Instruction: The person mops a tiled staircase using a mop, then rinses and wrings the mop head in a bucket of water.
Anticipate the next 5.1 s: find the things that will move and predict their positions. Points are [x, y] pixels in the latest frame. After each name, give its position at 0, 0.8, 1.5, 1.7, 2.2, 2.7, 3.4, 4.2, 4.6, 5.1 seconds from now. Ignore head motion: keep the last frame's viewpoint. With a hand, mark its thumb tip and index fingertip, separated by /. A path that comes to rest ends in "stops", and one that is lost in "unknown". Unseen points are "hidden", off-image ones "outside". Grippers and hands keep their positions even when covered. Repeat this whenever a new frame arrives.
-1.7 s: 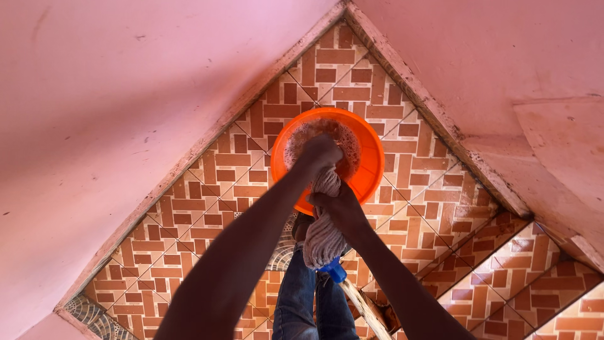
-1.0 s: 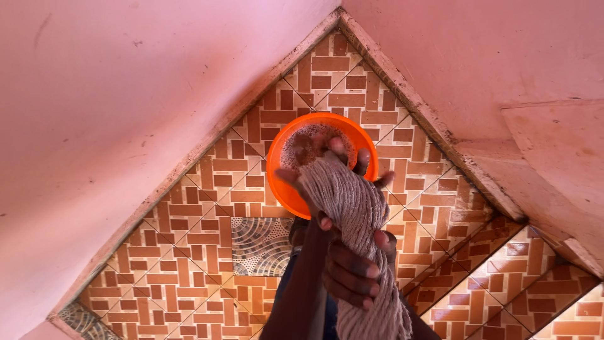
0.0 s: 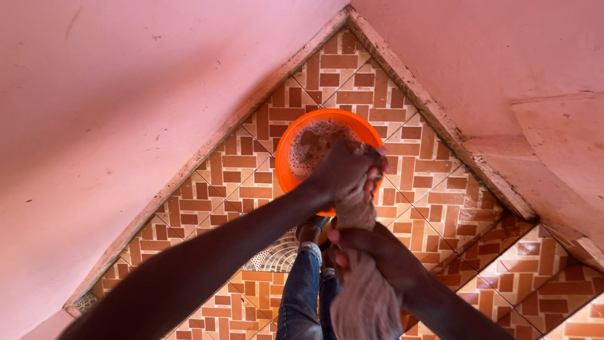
string mop with wooden handle: [363, 279] [335, 239] [352, 247] [376, 260] [366, 249] [379, 247] [373, 275] [345, 245] [352, 236] [396, 185]
left hand: [384, 153]/[382, 171] [350, 138]/[345, 145] [352, 132]/[347, 148] [368, 153]/[371, 148] [308, 139]/[325, 178] [339, 156]/[342, 164] [393, 130]/[390, 147] [354, 128]/[355, 140] [336, 116]/[343, 124] [417, 202]/[372, 176]
right hand: [337, 231]/[333, 241] [320, 178]/[344, 163] [339, 196]/[351, 162] [351, 201]/[342, 208] [366, 233]/[358, 252] [378, 245]/[370, 266] [348, 215]/[344, 211] [327, 184]/[329, 186] [337, 173]/[344, 166] [405, 149]/[435, 137]

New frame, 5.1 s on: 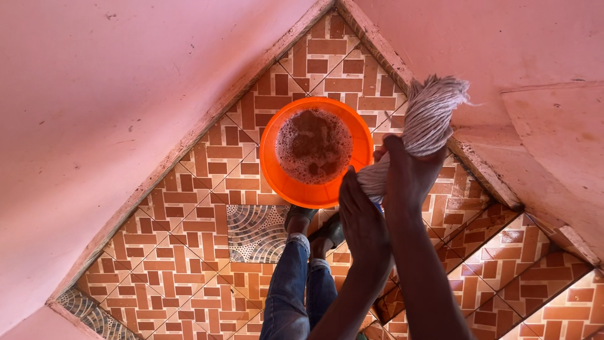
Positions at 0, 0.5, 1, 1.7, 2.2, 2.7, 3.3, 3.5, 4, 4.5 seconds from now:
string mop with wooden handle: [379, 179] [389, 167] [354, 217] [347, 204] [362, 283] outside hidden hidden hidden hidden
left hand: [400, 198]/[354, 170] [383, 194]/[360, 173] [369, 199]/[357, 177] [354, 189]/[347, 173] [353, 217]/[342, 207] [399, 218]/[394, 221] outside outside outside outside
right hand: [388, 142]/[421, 129] [359, 177]/[365, 164] [326, 179]/[323, 147] [364, 184]/[362, 177] outside/[395, 331] outside unknown

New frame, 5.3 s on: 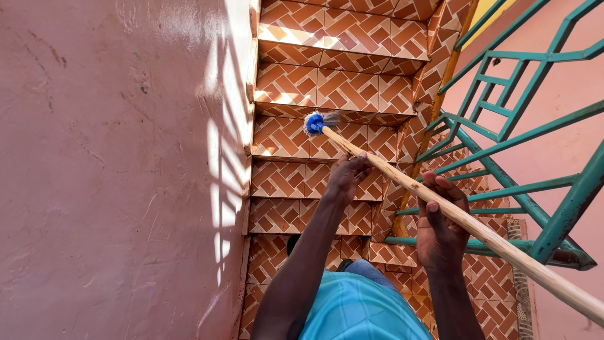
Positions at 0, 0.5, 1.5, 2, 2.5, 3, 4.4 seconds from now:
string mop with wooden handle: [411, 184] [411, 194] [466, 166] [436, 172] [462, 157] [471, 170] [512, 172]
left hand: [365, 155]/[365, 155] [353, 156]/[340, 145] [456, 167]/[446, 168] [367, 147]/[362, 152] [420, 159]/[418, 158] [415, 147]/[408, 156] [475, 171]/[468, 172]
right hand: [429, 205]/[443, 182] [393, 175]/[390, 173] outside [552, 163]/[522, 196] outside outside/[602, 211] outside

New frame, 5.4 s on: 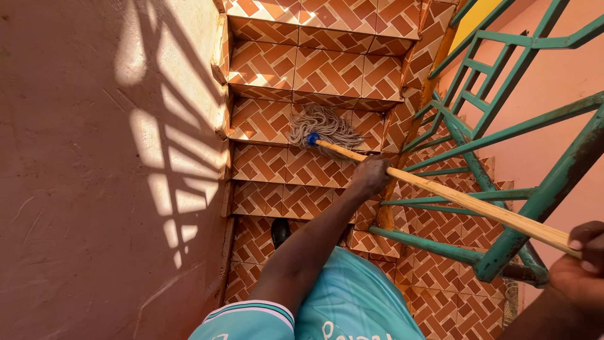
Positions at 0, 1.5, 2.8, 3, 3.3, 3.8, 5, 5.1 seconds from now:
string mop with wooden handle: [420, 181] [406, 197] [398, 165] [437, 173] [464, 183] [448, 178] [433, 167] [444, 173]
left hand: [391, 175]/[386, 175] [345, 143]/[338, 151] [387, 137]/[380, 151] [430, 144]/[415, 158] [452, 167]/[441, 171] [437, 150]/[426, 158] [428, 143]/[416, 154] [438, 147]/[424, 159]
right hand: outside/[598, 275] [525, 233]/[499, 262] outside/[565, 290] outside/[581, 307] outside outside/[590, 327] outside/[590, 316] outside/[583, 324]

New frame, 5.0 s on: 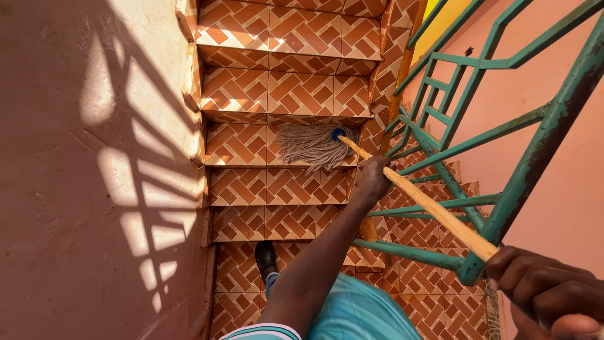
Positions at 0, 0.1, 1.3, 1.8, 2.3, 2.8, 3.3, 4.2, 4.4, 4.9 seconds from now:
string mop with wooden handle: [406, 186] [416, 191] [432, 230] [425, 228] [382, 251] [378, 254] [374, 250] [400, 237] [400, 219] [333, 222]
left hand: [397, 161]/[388, 172] [407, 164]/[395, 175] [427, 222]/[419, 226] [386, 214]/[385, 215] [328, 209]/[324, 213] [355, 235]/[355, 233] [364, 220]/[355, 224] [376, 209]/[367, 213] [379, 211]/[378, 209] [291, 205]/[288, 199]
right hand: [584, 295]/[560, 316] [582, 302]/[556, 324] outside/[588, 319] outside/[571, 308] [489, 275]/[462, 303] outside [452, 313]/outside [498, 266]/[480, 299] [500, 252]/[484, 281] [408, 230]/[396, 253]

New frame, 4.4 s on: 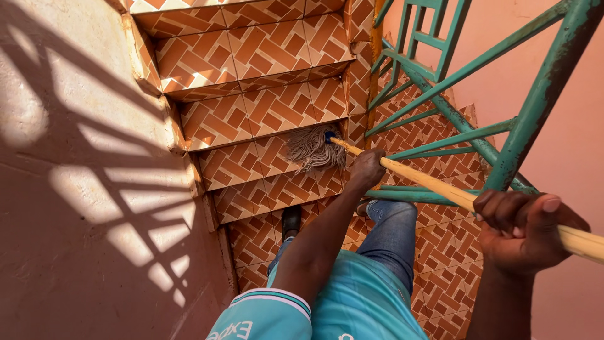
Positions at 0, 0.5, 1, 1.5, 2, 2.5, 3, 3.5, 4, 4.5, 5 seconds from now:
string mop with wooden handle: [411, 174] [338, 192] [322, 182] [305, 207] [306, 195] [315, 202] [311, 207] [335, 197] [367, 183] [326, 198] [379, 188]
left hand: [384, 166]/[383, 164] [290, 179]/[286, 174] [318, 171]/[318, 171] [272, 187]/[268, 188] [295, 187]/[296, 186] [297, 181]/[295, 183] [276, 175]/[274, 177] [314, 167]/[311, 172] [356, 179]/[351, 174] [287, 184]/[277, 177] [370, 166]/[363, 164]
right hand: [546, 205]/[523, 235] [424, 190]/[413, 216] [425, 197]/[426, 220] [374, 214]/[378, 242] [398, 183]/[403, 214] [425, 204]/[418, 242] [349, 249]/[359, 261] [397, 242]/[397, 266] [518, 208]/[493, 235] [419, 195]/[404, 228] [479, 234]/[457, 268]

